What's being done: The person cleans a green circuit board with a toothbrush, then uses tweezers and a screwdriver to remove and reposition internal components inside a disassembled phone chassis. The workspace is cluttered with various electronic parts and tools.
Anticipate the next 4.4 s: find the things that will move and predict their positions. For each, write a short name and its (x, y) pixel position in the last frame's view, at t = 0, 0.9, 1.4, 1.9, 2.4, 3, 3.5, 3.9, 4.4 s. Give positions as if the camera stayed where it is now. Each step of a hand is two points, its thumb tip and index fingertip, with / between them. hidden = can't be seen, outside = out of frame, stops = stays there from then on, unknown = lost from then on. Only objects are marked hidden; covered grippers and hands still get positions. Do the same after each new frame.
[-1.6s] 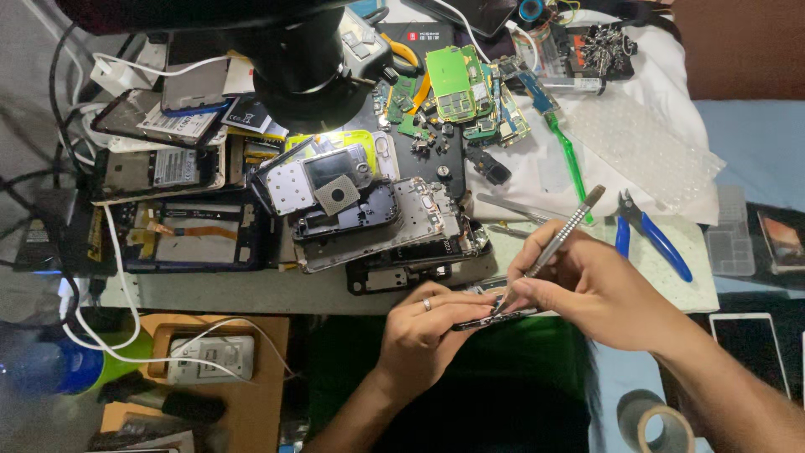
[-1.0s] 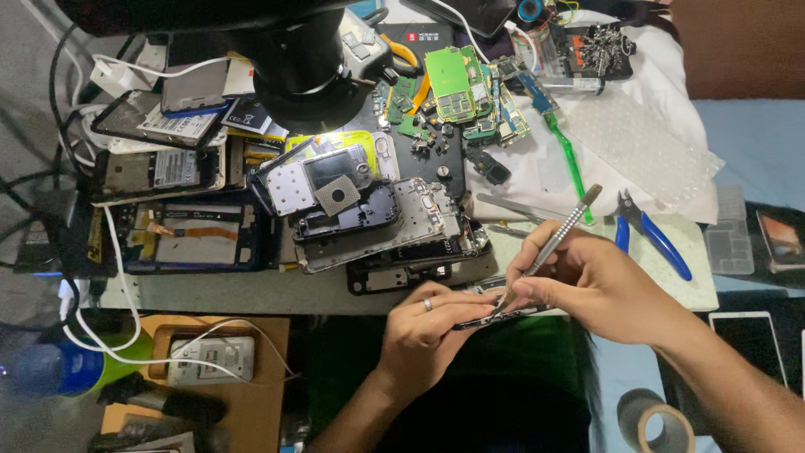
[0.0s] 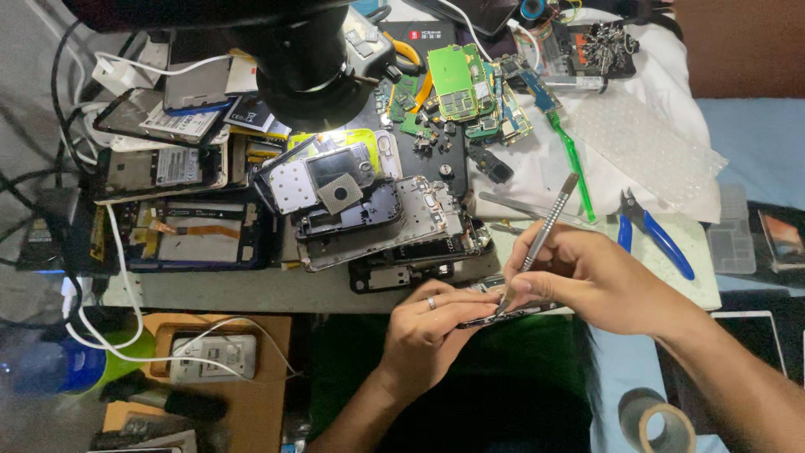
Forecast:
silver metal precision knife: (538, 244) (537, 242) (537, 242) (536, 240) (525, 241) (504, 241) (513, 239) (502, 241) (565, 247)
right hand: (522, 282)/(510, 273) (526, 281)/(508, 275) (525, 281)/(508, 275) (524, 281)/(506, 275) (515, 277)/(504, 277) (499, 259)/(497, 265) (505, 267)/(501, 276) (496, 267)/(494, 273) (551, 270)/(522, 264)

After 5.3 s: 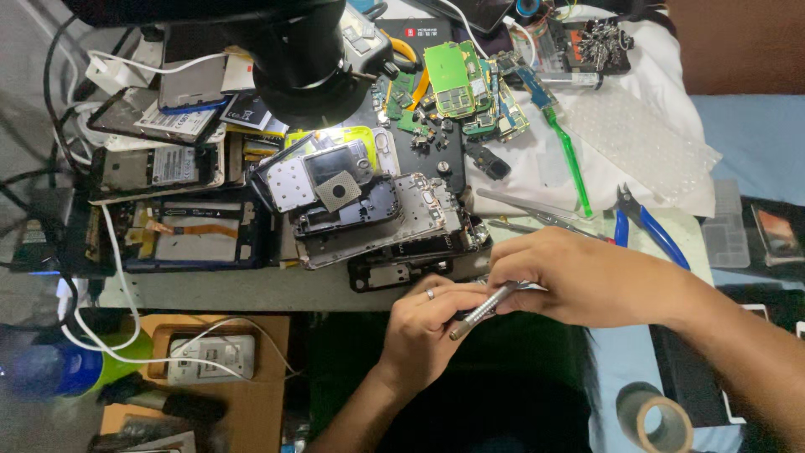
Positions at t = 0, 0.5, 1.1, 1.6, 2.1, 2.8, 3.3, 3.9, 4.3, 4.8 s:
silver metal precision knife: (491, 305) (489, 312) (484, 306) (494, 303) (499, 298) (500, 298) (589, 203) (655, 302) (647, 314) (641, 316)
phone chassis with orange flex cable and blue strip: (516, 296) (512, 296) (516, 298) (517, 299) (517, 299) (520, 298) (537, 286) (543, 283) (541, 282) (535, 285)
left hand: (482, 316)/(486, 299) (484, 316)/(483, 299) (480, 314)/(487, 299) (478, 315)/(487, 298) (479, 315)/(488, 298) (481, 314)/(489, 297) (495, 312)/(494, 296) (496, 313)/(520, 292) (497, 323)/(516, 308) (493, 327)/(511, 316)
right hand: (503, 320)/(493, 297) (499, 319)/(502, 302) (500, 316)/(501, 301) (512, 316)/(504, 298) (516, 311)/(508, 296) (513, 310)/(511, 294) (570, 233)/(552, 235) (592, 310)/(591, 293) (589, 319)/(590, 300) (584, 323)/(582, 309)

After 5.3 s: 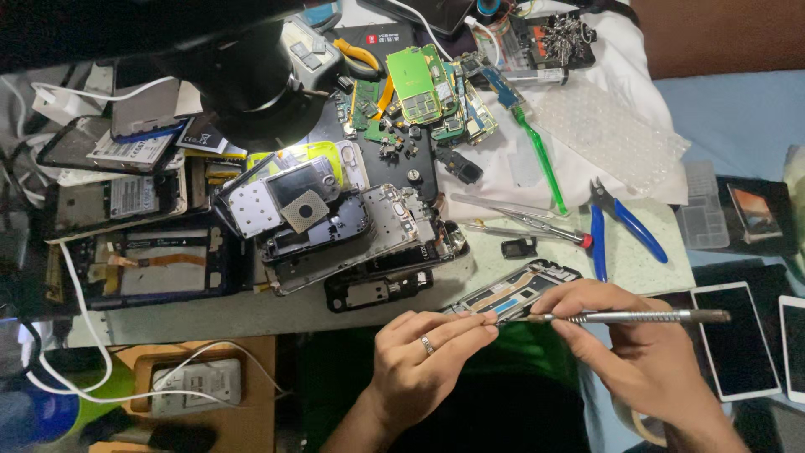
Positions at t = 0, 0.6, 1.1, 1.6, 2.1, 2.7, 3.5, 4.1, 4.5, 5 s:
silver metal precision knife: (619, 317) (614, 353) (613, 347) (611, 341) (624, 321) (619, 320) (580, 263) (583, 262) (601, 322) (550, 346)
phone chassis with orange flex cable and blue strip: (511, 294) (510, 294) (511, 293) (511, 294) (514, 297) (510, 298) (501, 297) (496, 301) (492, 309) (475, 318)
left hand: (473, 339)/(490, 330) (472, 335)/(485, 323) (470, 332)/(484, 320) (474, 330)/(482, 319) (476, 335)/(485, 323) (475, 337)/(484, 328) (475, 338)/(486, 329) (473, 343)/(485, 333) (468, 351)/(482, 336) (463, 348)/(464, 348)
right hand: (561, 330)/(558, 313) (560, 347)/(555, 327) (561, 346)/(561, 326) (563, 340)/(563, 321) (565, 327)/(566, 309) (560, 332)/(554, 315) (547, 299)/(537, 290) (547, 297)/(537, 286) (565, 304)/(557, 287) (528, 342)/(527, 327)

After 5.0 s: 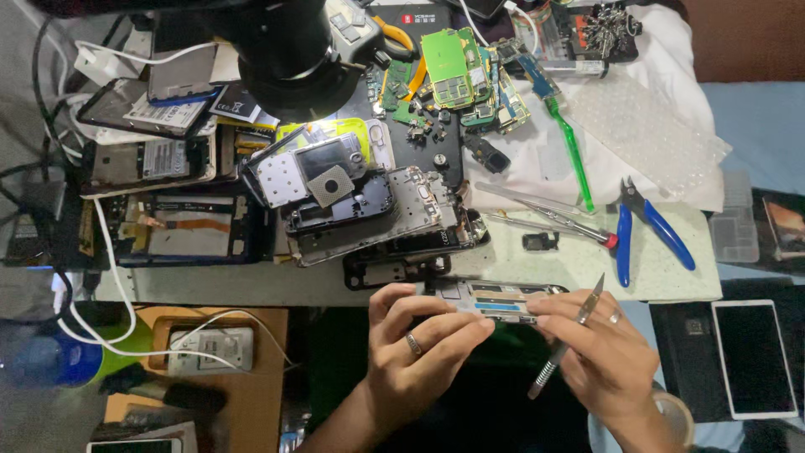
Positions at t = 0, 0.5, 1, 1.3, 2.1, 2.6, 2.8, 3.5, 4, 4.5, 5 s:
silver metal precision knife: (567, 336) (564, 344) (560, 345) (562, 343) (614, 279) (589, 254) (588, 254) (581, 258) (581, 253) (511, 217) (569, 227)
phone chassis with orange flex cable and blue strip: (493, 302) (494, 306) (491, 305) (495, 305) (504, 294) (508, 291) (508, 290) (508, 290) (507, 290) (507, 287) (512, 286)
left hand: (480, 329)/(482, 328) (493, 341)/(462, 302) (488, 345)/(477, 333) (486, 340)/(477, 334) (493, 319)/(480, 316) (494, 314)/(482, 313) (495, 312)/(484, 309) (496, 312)/(486, 309) (496, 312)/(485, 306) (496, 311)/(487, 305) (500, 304)/(491, 295)
right hand: (544, 331)/(545, 315) (533, 332)/(541, 320) (530, 334)/(536, 321) (529, 332)/(538, 319) (556, 298)/(549, 282) (549, 288)/(541, 274) (546, 287)/(544, 274) (540, 288)/(537, 278) (535, 286)/(533, 275) (517, 263)/(504, 242) (540, 265)/(533, 251)

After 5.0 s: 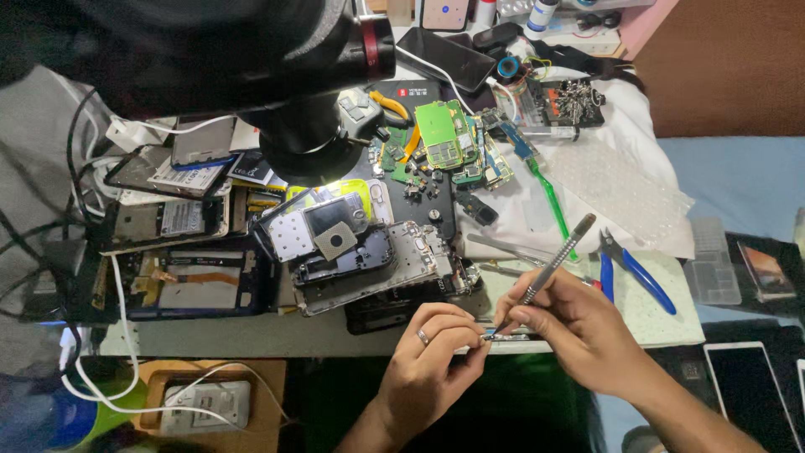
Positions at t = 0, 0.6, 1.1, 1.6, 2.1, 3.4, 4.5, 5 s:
silver metal precision knife: (543, 276) (545, 282) (569, 365) (545, 284) (524, 273) (517, 265) (537, 393) (534, 393)
left hand: (484, 349)/(475, 340) (484, 345)/(475, 338) (482, 344)/(474, 337) (483, 346)/(477, 339) (484, 348)/(485, 339) (485, 344)/(485, 335) (496, 363)/(493, 357) (469, 358)/(456, 360)
right hand: (520, 311)/(513, 298) (522, 316)/(514, 299) (519, 350)/(525, 336) (518, 317)/(511, 304) (514, 311)/(504, 302) (508, 302)/(500, 291) (526, 360)/(520, 333) (527, 361)/(521, 337)

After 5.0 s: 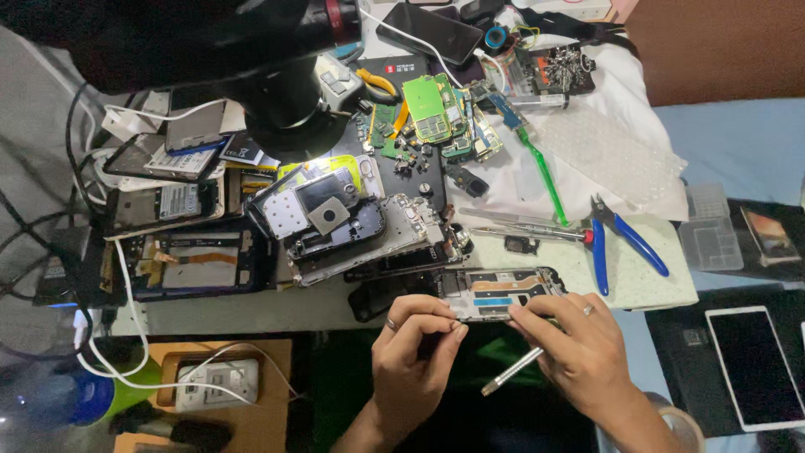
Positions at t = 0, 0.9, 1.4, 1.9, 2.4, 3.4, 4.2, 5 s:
silver metal precision knife: (528, 359) (538, 348) (528, 319) (451, 98) (432, 99) (595, 341) (611, 374) (582, 305)
phone chassis with orange flex cable and blue strip: (499, 294) (497, 289) (497, 289) (497, 289) (499, 296) (508, 311) (510, 300) (475, 369)
tiny phone component: hidden (445, 318) (451, 318) (408, 125) hidden hidden hidden hidden
left hand: (462, 326)/(448, 327) (449, 321)/(445, 322) (441, 324)/(440, 320) (454, 346)/(443, 320) (447, 345)/(445, 323) (458, 368)/(454, 361) (481, 319)/(494, 304) (472, 350)/(442, 295)
right hand: (521, 329)/(514, 305) (488, 334)/(486, 308) (467, 320)/(469, 328) (411, 126)/(421, 124) (406, 105)/(419, 114) (557, 320)/(549, 343) (559, 354)/(542, 367) (544, 298)/(530, 292)

